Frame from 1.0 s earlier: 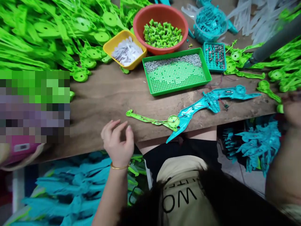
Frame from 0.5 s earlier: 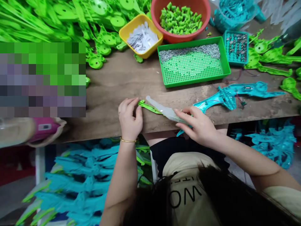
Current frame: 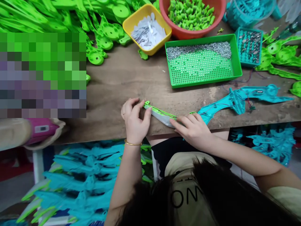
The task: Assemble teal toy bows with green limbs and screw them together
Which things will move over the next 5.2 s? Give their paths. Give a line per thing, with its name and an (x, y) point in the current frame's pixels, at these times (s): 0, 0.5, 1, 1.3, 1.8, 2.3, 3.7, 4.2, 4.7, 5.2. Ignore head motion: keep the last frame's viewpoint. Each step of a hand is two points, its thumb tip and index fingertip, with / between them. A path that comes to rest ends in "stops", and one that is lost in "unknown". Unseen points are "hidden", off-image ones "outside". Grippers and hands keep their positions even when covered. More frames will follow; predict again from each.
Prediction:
teal toy bow body: (235, 99) (235, 99) (235, 99) (235, 99) (235, 99) (235, 99) (235, 99) (241, 96) (240, 98) (255, 98)
green limb half shell: (166, 114) (171, 115) (171, 116) (171, 115) (172, 114) (174, 113) hidden hidden hidden hidden
translucent curved blade insert: (162, 118) (168, 120) (168, 120) (169, 120) (159, 110) (159, 110) (178, 119) (175, 121) (172, 122) hidden
green limb cover: hidden hidden (91, 47) (104, 59) (147, 65) (172, 94) (168, 114) (161, 116) (161, 116) (161, 122)
left hand: (149, 108)/(146, 102) (151, 109)/(147, 102) (109, 59)/(105, 64) (122, 77)/(117, 77) (177, 113)/(158, 100) (137, 105)/(136, 103) (160, 109)/(152, 107) (164, 115)/(154, 111) (152, 110)/(146, 108) (148, 115)/(143, 113)
right hand: (177, 129)/(171, 121) (185, 125)/(185, 113) (187, 124)/(187, 112) (194, 122)/(193, 114) (176, 101)/(160, 100) (199, 116)/(192, 102) (193, 128)/(186, 117) (171, 125)/(178, 118) (173, 125)/(179, 120) (164, 129)/(162, 123)

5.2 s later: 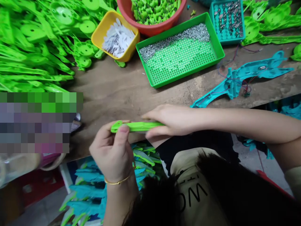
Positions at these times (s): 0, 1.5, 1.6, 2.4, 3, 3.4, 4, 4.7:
teal toy bow body: (233, 82) (238, 76) (239, 75) (271, 71) (277, 74) (250, 89) (214, 100) (214, 100)
translucent curved blade insert: hidden hidden hidden (145, 121) (155, 48) (148, 113) (128, 114) (128, 114)
green limb cover: (143, 127) (145, 135) (144, 134) (144, 113) (150, 32) (147, 105) (136, 107) (136, 107)
thin red and blue wires: (228, 63) (228, 63) (228, 63) hidden hidden hidden (206, 74) outside
left hand: (124, 125)/(121, 123) (173, 129)/(168, 124) (172, 129)/(168, 124) (196, 125)/(187, 113) (163, 130)/(167, 128) (122, 133)/(126, 134) unknown
right hand: (147, 133)/(148, 127) (174, 129)/(176, 123) (175, 129)/(176, 122) (180, 115)/(181, 109) unknown

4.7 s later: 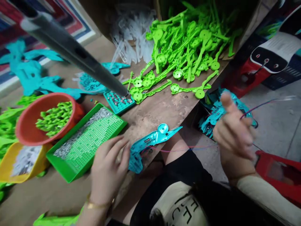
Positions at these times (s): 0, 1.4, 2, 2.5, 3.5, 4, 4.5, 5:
green limb half shell: hidden (135, 88) (157, 108) (169, 120) (162, 125) (161, 125) (162, 120) (162, 120)
thin red and blue wires: (202, 148) (168, 115) (182, 141) (176, 167) (162, 178) (151, 168) (160, 120) (162, 116)
left hand: (133, 148)/(135, 141) (139, 108)/(131, 96) (156, 128)/(150, 112) (169, 139)/(164, 125) (162, 141)/(163, 133) (157, 124)/(157, 125) (161, 121)/(161, 119) (160, 119)/(161, 117)
right hand: (229, 115)/(208, 110) (175, 84)/(176, 87) (192, 111)/(190, 115) (206, 133)/(203, 139) (174, 148)/(173, 147) (164, 124)/(160, 119) (164, 118)/(162, 119) (168, 111)/(168, 112)

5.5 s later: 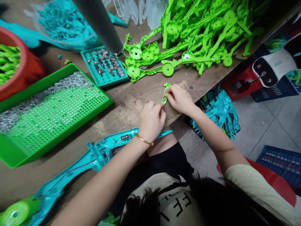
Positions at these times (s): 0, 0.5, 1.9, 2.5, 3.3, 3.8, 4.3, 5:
green limb half shell: (164, 100) (163, 103) (161, 111) (162, 109) (159, 110) (159, 107) (159, 109) (161, 104)
thin red and blue wires: (164, 103) hidden (160, 111) (160, 112) (157, 115) (157, 114) (157, 114) (160, 107)
left hand: (162, 110)/(164, 108) (161, 111)/(164, 110) (157, 115)/(159, 112) (159, 114)/(161, 113) (156, 119)/(157, 116) (156, 121)/(158, 117) (156, 122)/(158, 118) (156, 121)/(160, 108)
right hand: (167, 94)/(166, 95) (167, 94)/(165, 93) (163, 106)/(161, 108) (164, 113)/(159, 113) (160, 113)/(160, 115) (160, 114)/(160, 113) (159, 115)/(156, 108) (164, 106)/(161, 105)

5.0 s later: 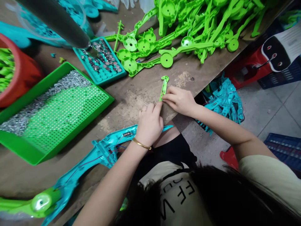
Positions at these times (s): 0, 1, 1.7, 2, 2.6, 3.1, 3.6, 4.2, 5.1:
green limb half shell: (161, 99) (160, 103) (159, 106) (158, 108) (157, 110) (157, 111) (157, 109) (157, 110) (159, 102)
thin red and blue wires: (161, 101) (160, 105) (155, 114) (153, 115) (152, 117) (153, 115) (152, 116) (151, 117) (144, 124)
left hand: (158, 116)/(161, 103) (157, 115)/(159, 102) (156, 119)/(154, 117) (153, 122)/(152, 121) (150, 123)/(151, 122) (151, 119)/(148, 120) (150, 119)/(150, 118) (142, 125)/(148, 122) (132, 130)/(141, 127)
right hand: (164, 100)/(162, 99) (167, 103)/(162, 100) (159, 109)/(155, 109) (160, 111)/(156, 112) (156, 114)/(156, 113) (155, 116)/(152, 110) (154, 115)/(151, 109) (154, 115)/(150, 108) (150, 120)/(145, 115)

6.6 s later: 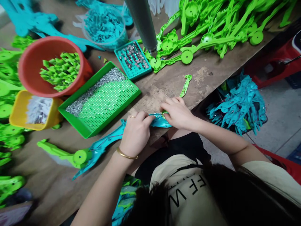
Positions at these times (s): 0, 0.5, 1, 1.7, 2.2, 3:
green limb half shell: (182, 94) (181, 100) (179, 99) (176, 101) (175, 100) (175, 96)
thin red and blue wires: (158, 116) hidden hidden (164, 117) (168, 111) hidden
left hand: (148, 120)/(154, 117) (150, 120)/(158, 119) (145, 119)/(155, 122) (147, 124)/(153, 124) (168, 122)/(169, 117) (173, 124)/(167, 116)
right hand: (165, 113)/(161, 112) (159, 120)/(158, 118) (158, 126)/(159, 121) (177, 102)/(172, 100) (172, 108)/(170, 106) (165, 63)/(163, 58)

